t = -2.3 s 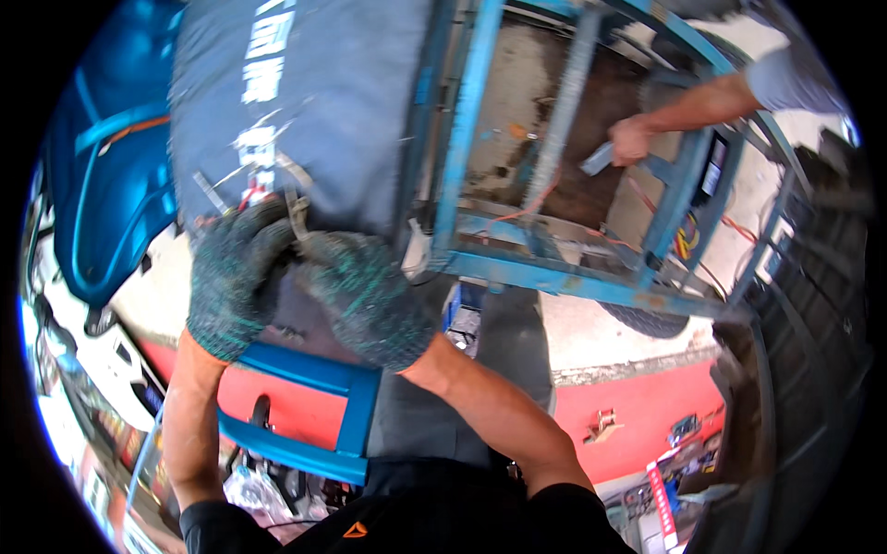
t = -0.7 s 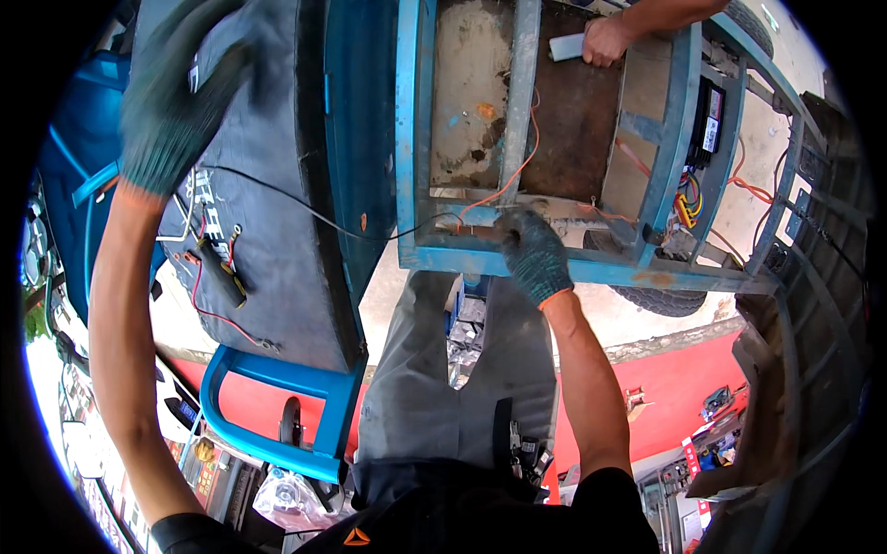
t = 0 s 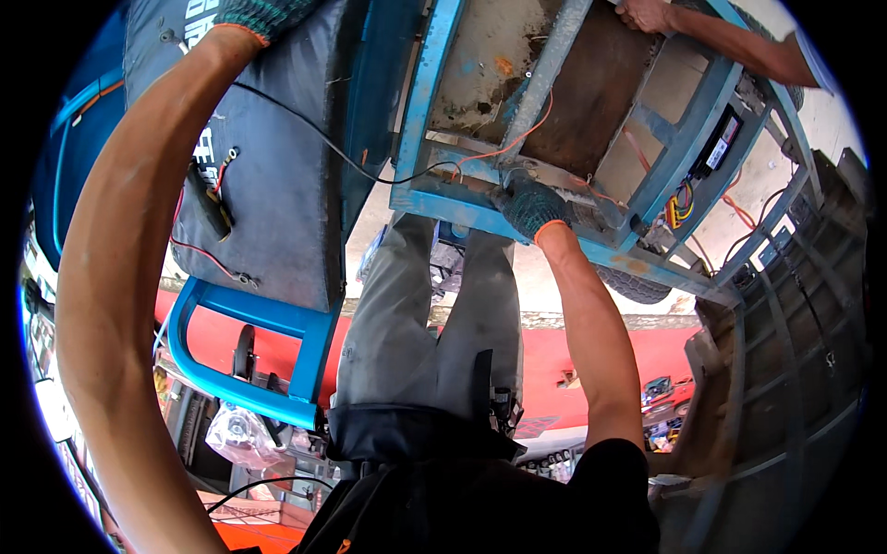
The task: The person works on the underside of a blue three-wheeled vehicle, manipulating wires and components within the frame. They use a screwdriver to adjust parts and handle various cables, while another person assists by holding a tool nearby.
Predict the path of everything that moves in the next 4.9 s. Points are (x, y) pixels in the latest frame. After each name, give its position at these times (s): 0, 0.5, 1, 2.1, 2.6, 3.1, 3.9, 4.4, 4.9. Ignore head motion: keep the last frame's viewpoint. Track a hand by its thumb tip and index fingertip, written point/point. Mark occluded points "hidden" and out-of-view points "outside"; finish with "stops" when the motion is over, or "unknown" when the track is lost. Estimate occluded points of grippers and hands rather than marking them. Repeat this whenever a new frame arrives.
long gray-blue metal bar: (545, 80) (545, 80) (545, 80) (545, 80) (545, 80) (545, 80) (551, 36) (547, 66) (561, 67)
right hand: (494, 190)/(511, 182) (493, 195)/(510, 194) (487, 197)/(500, 202) (494, 209)/(501, 206) (493, 201)/(511, 214) (507, 182)/(511, 200) (535, 22)/(546, 36) (518, 65)/(519, 72) (527, 87)/(527, 99)

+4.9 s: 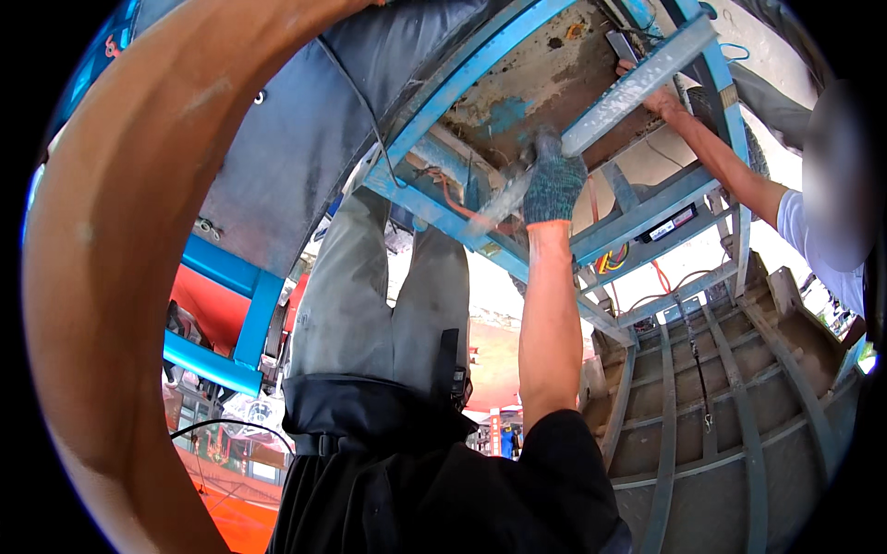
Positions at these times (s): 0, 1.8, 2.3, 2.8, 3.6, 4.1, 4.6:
long gray-blue metal bar: (582, 136) (456, 342) (425, 283) (426, 250) (471, 273) stops
right hand: (542, 133)/(535, 141) (497, 329)/(485, 328) (442, 258)/(430, 265) (420, 262)/(425, 268) (456, 260)/(454, 253) (538, 287)/(544, 282) (529, 282)/(539, 284)

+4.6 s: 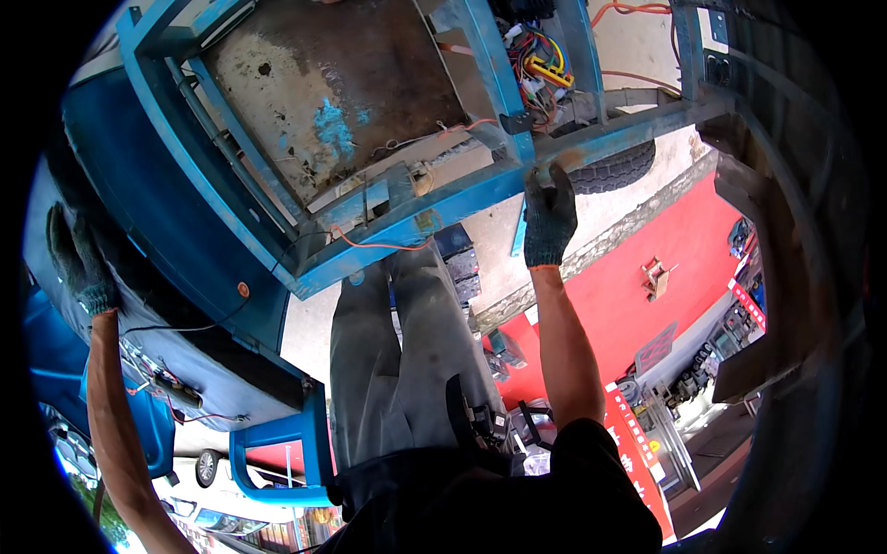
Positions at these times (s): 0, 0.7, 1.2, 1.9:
left hand: (78, 222)/(58, 210) (79, 217)/(58, 205) (83, 207)/(58, 199) (69, 308)/(44, 267)
right hand: (532, 185)/(548, 173) (439, 208)/(451, 195) (410, 174)/(414, 163) (432, 336)/(436, 328)

